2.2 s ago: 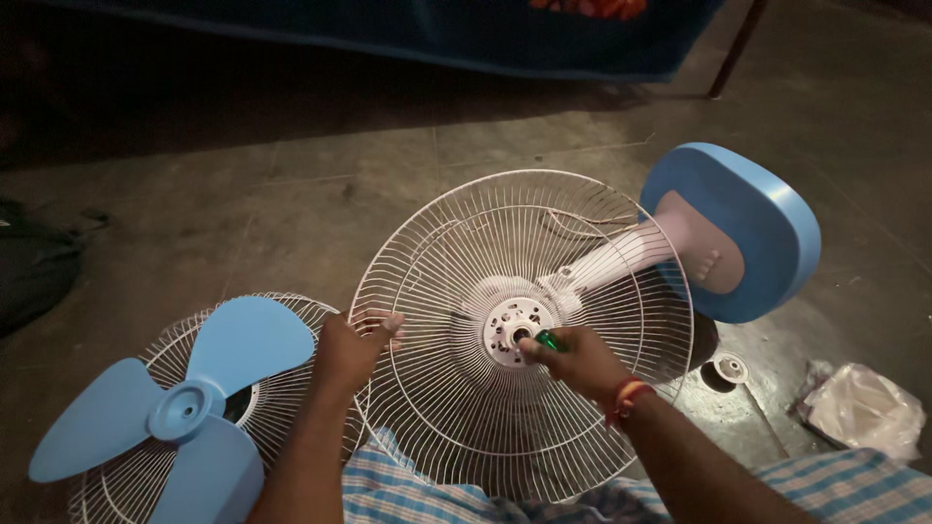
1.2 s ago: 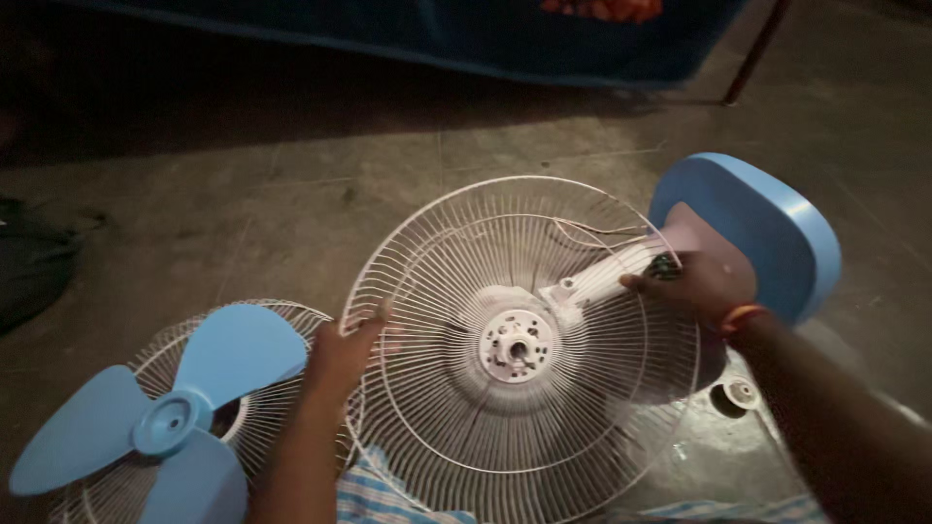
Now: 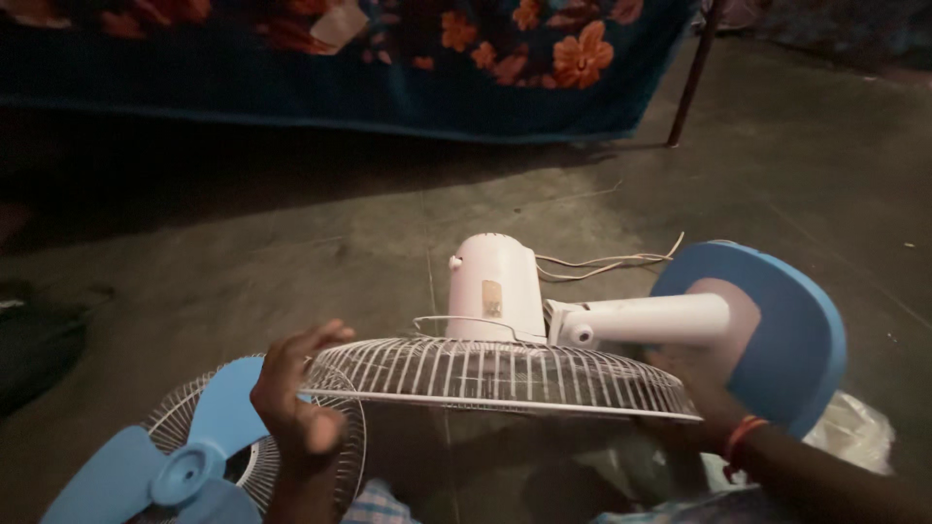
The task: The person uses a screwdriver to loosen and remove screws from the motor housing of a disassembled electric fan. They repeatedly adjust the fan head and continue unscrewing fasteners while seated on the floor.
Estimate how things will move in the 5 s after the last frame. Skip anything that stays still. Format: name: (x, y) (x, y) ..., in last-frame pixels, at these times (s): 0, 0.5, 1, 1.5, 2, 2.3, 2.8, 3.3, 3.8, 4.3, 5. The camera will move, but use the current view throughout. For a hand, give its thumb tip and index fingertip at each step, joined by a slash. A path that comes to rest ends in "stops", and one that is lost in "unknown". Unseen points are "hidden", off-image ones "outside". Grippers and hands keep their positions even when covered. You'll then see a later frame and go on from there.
white and blue table fan body with rear grille: (498, 303) (483, 325) (482, 360) (484, 348) (499, 358) (511, 370) (530, 362) (536, 366) (536, 365) (528, 358) (532, 374)
green-handled screwdriver: hidden hidden hidden (634, 377) (609, 346) (611, 338) (629, 315) (611, 332) (591, 342) (566, 305) (516, 274)
left hand: (318, 430)/(336, 330) (199, 389)/(265, 369) (332, 416)/(330, 448) (352, 405)/(346, 444) (392, 406)/(359, 448) (399, 399)/(391, 446) (554, 390)/(506, 331) (562, 387)/(511, 337) (558, 375)/(513, 337) (553, 367)/(507, 326) (515, 320)/(509, 321)
right hand: (639, 411)/(631, 386) (610, 417)/(614, 385) (612, 419)/(610, 401) (615, 397)/(623, 390) (587, 353)/(586, 348) (590, 342)/(593, 350) (673, 257)/(634, 288) (695, 290)/(660, 315) (658, 291)/(631, 309) (580, 308)/(559, 313) (484, 274)/(499, 262)

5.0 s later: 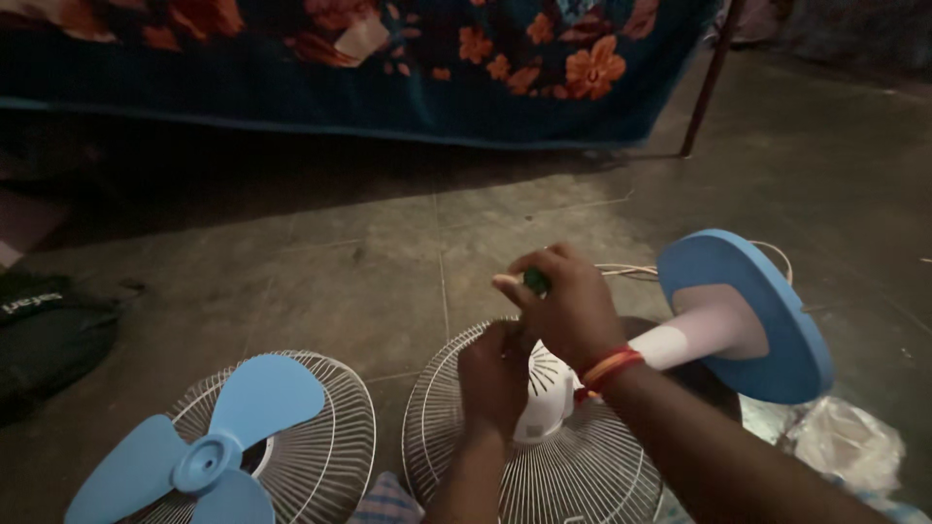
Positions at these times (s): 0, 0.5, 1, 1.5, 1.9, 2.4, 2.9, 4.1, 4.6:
white and blue table fan body with rear grille: (545, 390) (544, 400) (535, 393) (535, 410) (534, 400) (533, 421) (519, 408) (537, 397) (528, 402)
green-handled screwdriver: (533, 288) (516, 308) (517, 313) (517, 337) (525, 333) hidden hidden (513, 336) (519, 301)
left hand: (530, 334)/(523, 334) (528, 334)/(526, 329) (525, 322)/(529, 307) (532, 335)/(529, 313) (521, 335)/(522, 320) (525, 338)/(511, 323) (507, 338)/(508, 331) (520, 351)/(520, 331) (531, 359)/(511, 339)
right hand: (500, 286)/(516, 274) (507, 320)/(496, 278) (514, 298)/(500, 267) (516, 313)/(508, 281) (520, 291)/(489, 281) (470, 270)/(481, 316) (516, 232)/(503, 250) (479, 255)/(500, 295) (500, 311)/(501, 290)

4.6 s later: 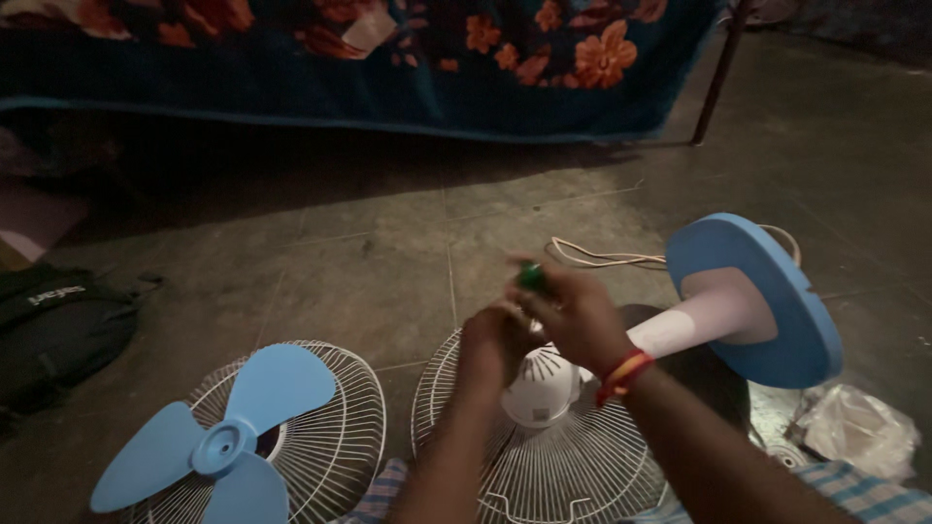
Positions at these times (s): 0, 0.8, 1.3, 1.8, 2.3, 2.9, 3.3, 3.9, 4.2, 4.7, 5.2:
white and blue table fan body with rear grille: (542, 384) (540, 365) (538, 362) (538, 363) (545, 363) (544, 365) (541, 363) (539, 368) (543, 373) (546, 366) (542, 362)
green-handled screwdriver: (532, 284) (609, 335) (585, 343) (586, 344) (627, 316) (556, 290) (562, 287) (545, 291) (568, 270) (585, 324) (583, 324)
left hand: (544, 341)/(523, 323) (530, 397)/(511, 329) (507, 388)/(498, 383) (501, 383)/(495, 384) (500, 382)/(487, 358) (542, 392)/(498, 340) (520, 382)/(503, 381) (496, 380)/(505, 382) (502, 385)/(503, 389) (569, 415)/(533, 351) (566, 397)/(536, 345)
right hand: (513, 295)/(513, 274) (590, 378)/(592, 319) (557, 391)/(575, 337) (558, 393)/(569, 338) (615, 287)/(598, 292) (547, 273)/(556, 281) (554, 270)/(565, 284) (522, 287)/(540, 295) (552, 279)/(567, 281) (554, 378)/(561, 316) (540, 375)/(560, 320)

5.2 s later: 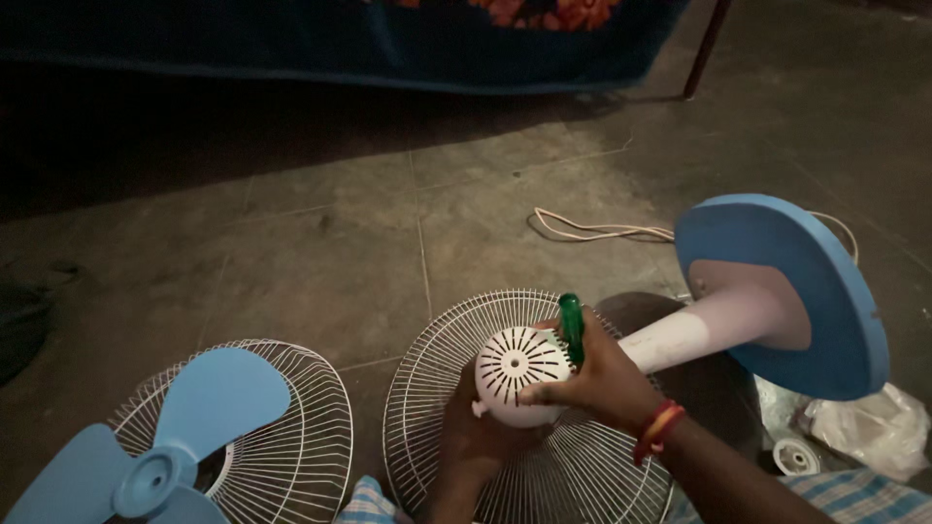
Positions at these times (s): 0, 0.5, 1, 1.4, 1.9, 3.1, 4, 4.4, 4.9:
white and blue table fan body with rear grille: (523, 376) (524, 369) (513, 364) (516, 372) (512, 367) (499, 360) (499, 371) (529, 383) (531, 389)
green-handled screwdriver: (572, 330) (595, 305) (579, 323) (585, 332) (608, 318) (582, 309) (584, 335) (571, 342) (556, 339)
left hand: (552, 420)/(515, 352) (550, 420)/(499, 344) (534, 423)/(486, 340) (534, 415)/(487, 338) (531, 429)/(486, 346) (390, 383)/(375, 410) (435, 370)/(403, 360) (519, 432)/(522, 329) (522, 428)/(518, 332)
right hand: (521, 396)/(544, 323) (557, 326)/(561, 309) (603, 384)/(591, 316) (599, 388)/(594, 336) (625, 381)/(589, 307) (596, 369)/(585, 313) (591, 383)/(589, 338) (586, 409)/(574, 344) (570, 398)/(561, 344)

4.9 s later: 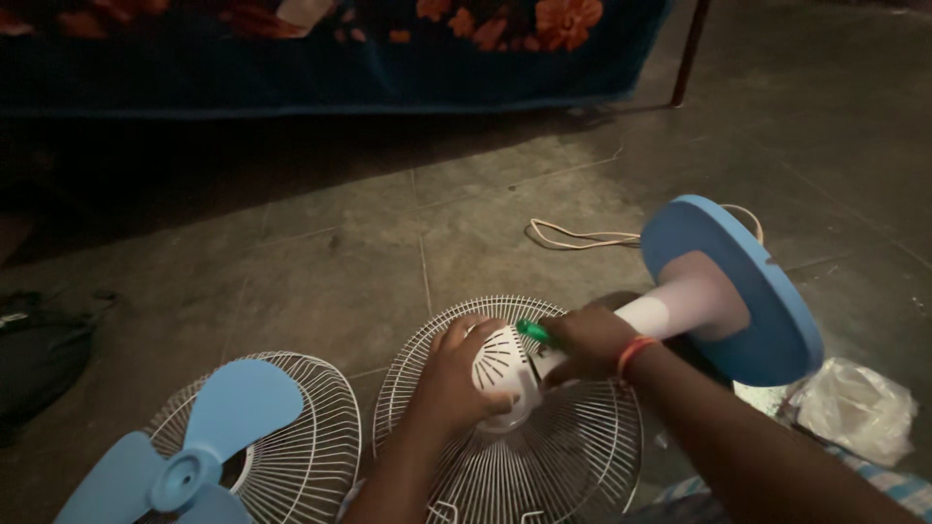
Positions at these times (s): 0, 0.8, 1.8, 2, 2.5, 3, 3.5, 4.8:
white and blue table fan body with rear grille: (507, 374) (475, 389) (482, 399) (486, 402) (485, 399) (472, 374) (472, 374) (495, 389)
green-handled screwdriver: (536, 332) (473, 301) (492, 324) (496, 328) (498, 329) (577, 280) (490, 286) (461, 302)
left hand: (504, 412)/(497, 326) (437, 381)/(444, 389) (453, 393)/(445, 387) (458, 395)/(452, 398) (456, 393)/(454, 399) (511, 371)/(518, 358) (434, 355)/(435, 342) (466, 329)/(469, 313)
right hand: (550, 385)/(542, 337) (445, 359)/(474, 307) (452, 371)/(471, 328) (456, 374)/(476, 329) (472, 348)/(477, 332) (539, 282)/(556, 310) (470, 301)/(479, 290) (458, 269)/(438, 258)

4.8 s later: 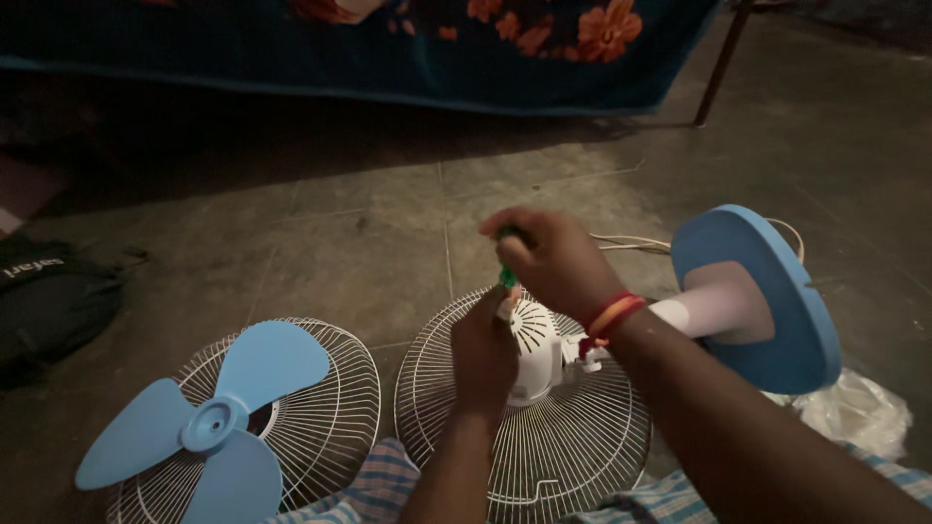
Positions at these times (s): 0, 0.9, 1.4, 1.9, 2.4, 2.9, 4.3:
white and blue table fan body with rear grille: (534, 352) (540, 377) (538, 370) (539, 364) (538, 366) (529, 378) (540, 366)
green-handled screwdriver: (508, 274) (518, 295) (509, 278) (531, 268) (507, 264) hidden (511, 264)
left hand: (505, 303)/(507, 290) (521, 316)/(516, 308) (530, 312)/(511, 294) (521, 315)/(518, 308) (505, 332)/(514, 304) (512, 325)/(509, 317) (513, 319)/(516, 315)
right hand: (510, 243)/(490, 233) (500, 210)/(499, 246) (503, 256)/(502, 222) (497, 261)/(525, 216) (507, 269)/(489, 236) (498, 258)/(492, 235) (495, 267)/(486, 226)

